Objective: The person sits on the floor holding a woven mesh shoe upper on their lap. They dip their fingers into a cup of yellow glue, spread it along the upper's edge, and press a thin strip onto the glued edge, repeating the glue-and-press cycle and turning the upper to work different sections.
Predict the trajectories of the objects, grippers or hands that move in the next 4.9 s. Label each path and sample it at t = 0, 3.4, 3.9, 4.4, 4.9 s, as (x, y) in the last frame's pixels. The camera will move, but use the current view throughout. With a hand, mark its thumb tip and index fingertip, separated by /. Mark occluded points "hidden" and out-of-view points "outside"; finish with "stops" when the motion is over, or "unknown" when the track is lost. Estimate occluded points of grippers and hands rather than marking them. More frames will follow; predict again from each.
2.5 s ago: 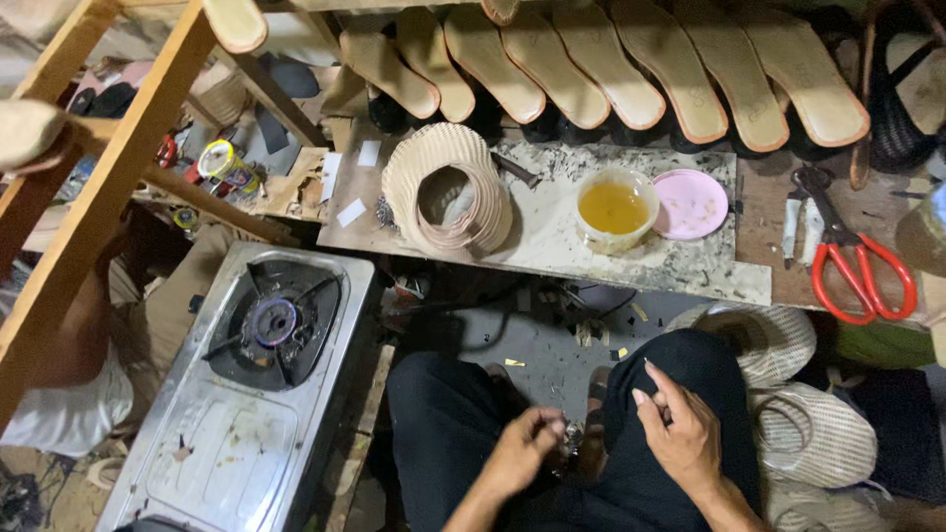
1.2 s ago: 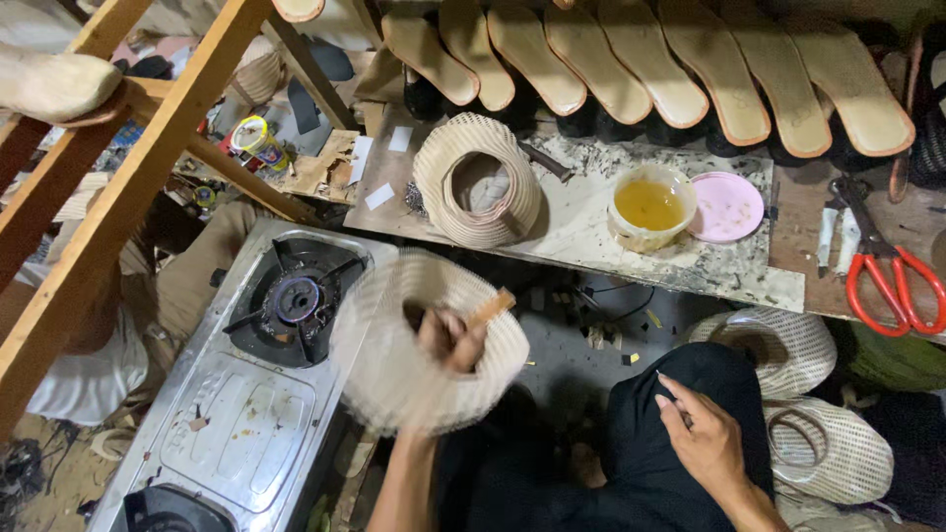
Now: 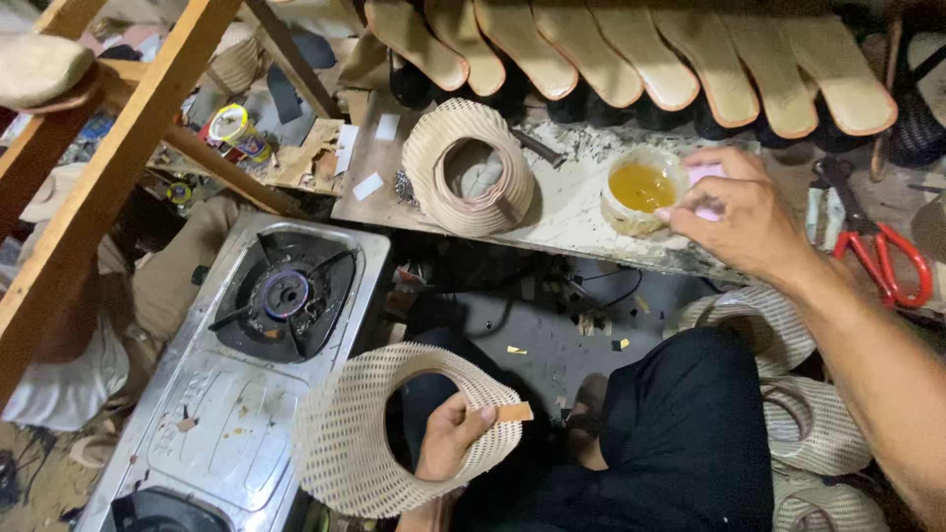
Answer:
beige woven mesh shoe upper with tan strip: (387, 432) hidden hidden (457, 382) (459, 447)

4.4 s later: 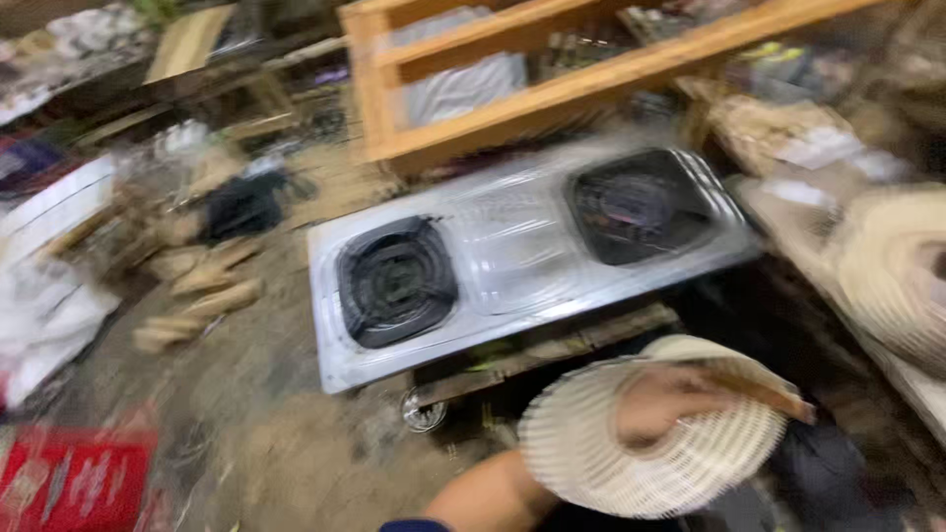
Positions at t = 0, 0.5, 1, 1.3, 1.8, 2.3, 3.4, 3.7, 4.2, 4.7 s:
beige woven mesh shoe upper with tan strip: (650, 436) (652, 507) (661, 528) outside outside outside outside outside outside outside
left hand: (730, 402)/(734, 417) (741, 488)/(765, 510) (767, 489)/(798, 502) outside (807, 531)/outside (772, 512)/(782, 516) (773, 515)/(789, 519) (764, 520)/(779, 511) (745, 498)/(754, 511) outside
right hand: (839, 507)/(852, 466) outside outside outside outside outside outside outside outside outside

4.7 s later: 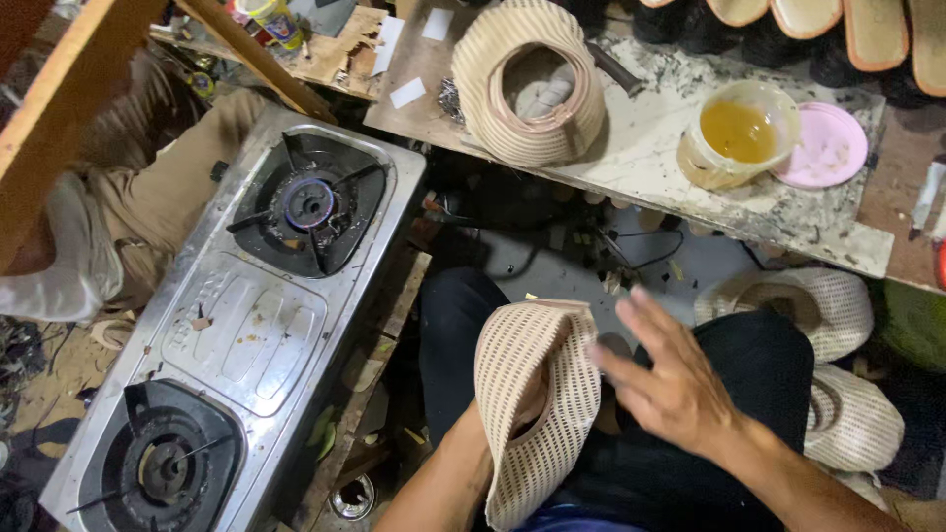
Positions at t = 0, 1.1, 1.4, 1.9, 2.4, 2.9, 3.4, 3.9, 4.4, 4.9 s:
beige woven mesh shoe upper with tan strip: (538, 402) (539, 417) (540, 413) (544, 424) (525, 410) (546, 417) (545, 421) (529, 435) (540, 415) (543, 433)
left hand: (558, 319)/(578, 317) (569, 341)/(592, 358) (562, 328)/(579, 344) (580, 359)/(590, 377) (548, 346)/(569, 353) (568, 355)/(591, 362) (577, 366)/(594, 373) (554, 368)/(579, 382) (560, 363)/(584, 365) (563, 370)/(587, 377)
right hand: (609, 380)/(588, 347) (623, 380)/(601, 349) (628, 385)/(604, 362) (624, 376)/(619, 331) (712, 191)/(734, 190) (640, 366)/(612, 337) (609, 386)/(615, 305) (702, 195)/(728, 136) (629, 372)/(604, 342) (639, 371)/(616, 339)

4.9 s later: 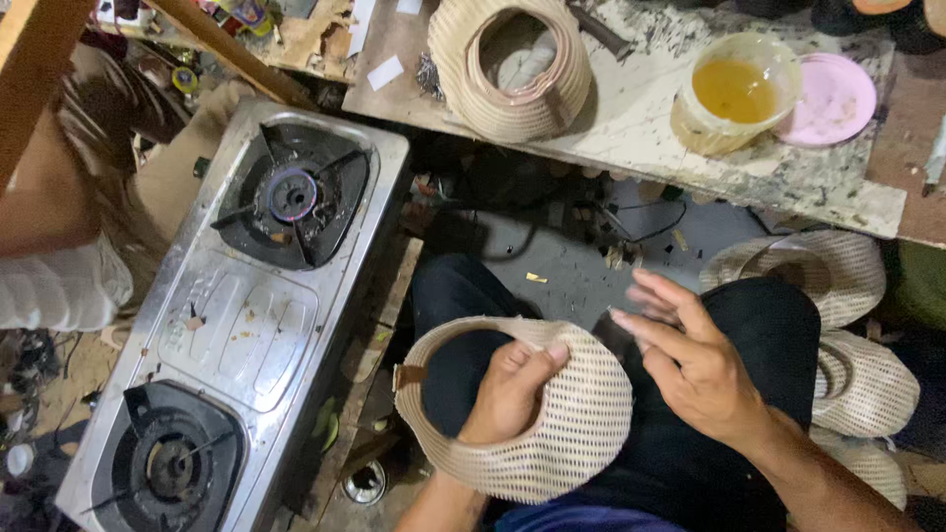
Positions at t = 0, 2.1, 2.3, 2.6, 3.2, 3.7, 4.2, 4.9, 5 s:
beige woven mesh shoe upper with tan strip: (540, 414) (461, 316) (515, 377) (505, 428) (519, 450) (526, 403) (526, 407) (535, 402) (534, 401)
left hand: (558, 349)/(583, 355) (485, 298)/(504, 280) (518, 321)/(539, 299) (533, 362)/(557, 340) (547, 392)/(568, 376) (530, 342)/(546, 328) (530, 351)/(551, 327) (552, 349)/(563, 335) (556, 344)/(568, 340)

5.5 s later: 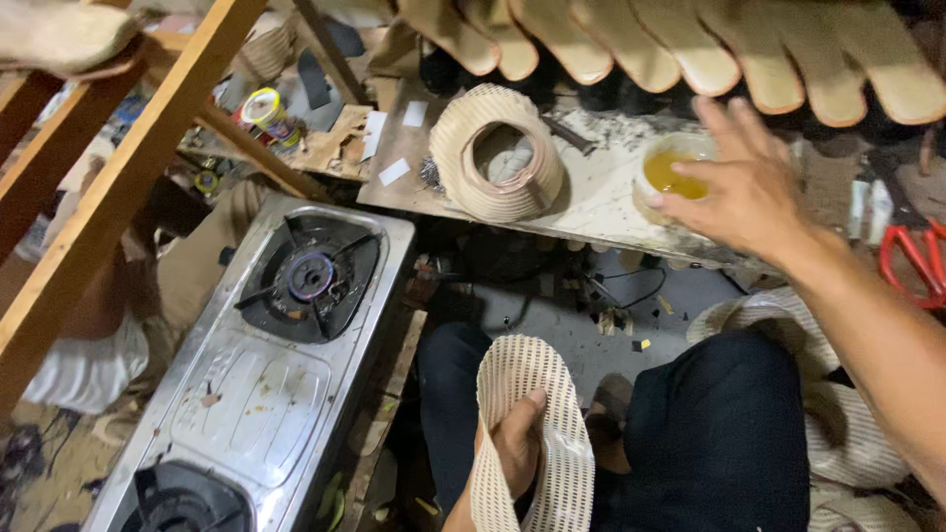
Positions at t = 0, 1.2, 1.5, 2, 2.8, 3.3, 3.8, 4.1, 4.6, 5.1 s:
beige woven mesh shoe upper with tan strip: (535, 429) (543, 442) (557, 445) (547, 434) (558, 435) (550, 435) (563, 436) (566, 439) (562, 435) (539, 428)
left hand: (533, 393)/(548, 394) (549, 395)/(563, 381) (558, 397)/(568, 404) (548, 392)/(555, 382) (558, 396)/(567, 395) (561, 393)/(572, 400) (577, 394)/(585, 392) (580, 397)/(588, 393) (571, 386)/(581, 390) (571, 397)/(577, 401)
right hand: (660, 213)/(676, 180) (610, 406)/(596, 355) (633, 339)/(629, 293) (632, 318)/(630, 287) (600, 413)/(596, 344) (665, 216)/(682, 176) (630, 390)/(601, 360) (642, 383)/(609, 360) (643, 394)/(608, 370) (632, 337)/(633, 294)

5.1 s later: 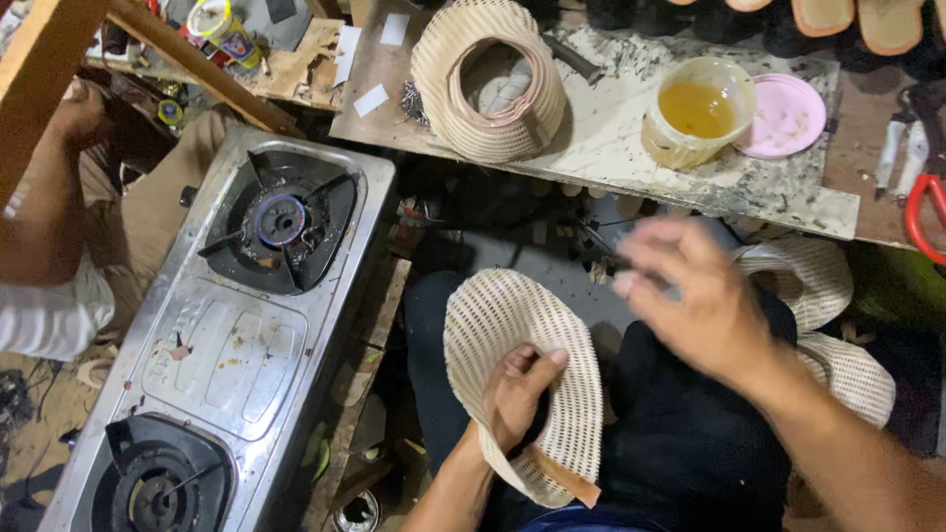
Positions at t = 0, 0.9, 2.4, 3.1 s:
beige woven mesh shoe upper with tan strip: (526, 381) (526, 376) (491, 375) (499, 365)
left hand: (560, 351)/(566, 355) (557, 342)/(575, 350) (526, 342)/(532, 333) (554, 331)/(578, 337)
right hand: (629, 291)/(632, 244) (607, 358)/(577, 334) (667, 226)/(679, 224) (613, 393)/(584, 377)

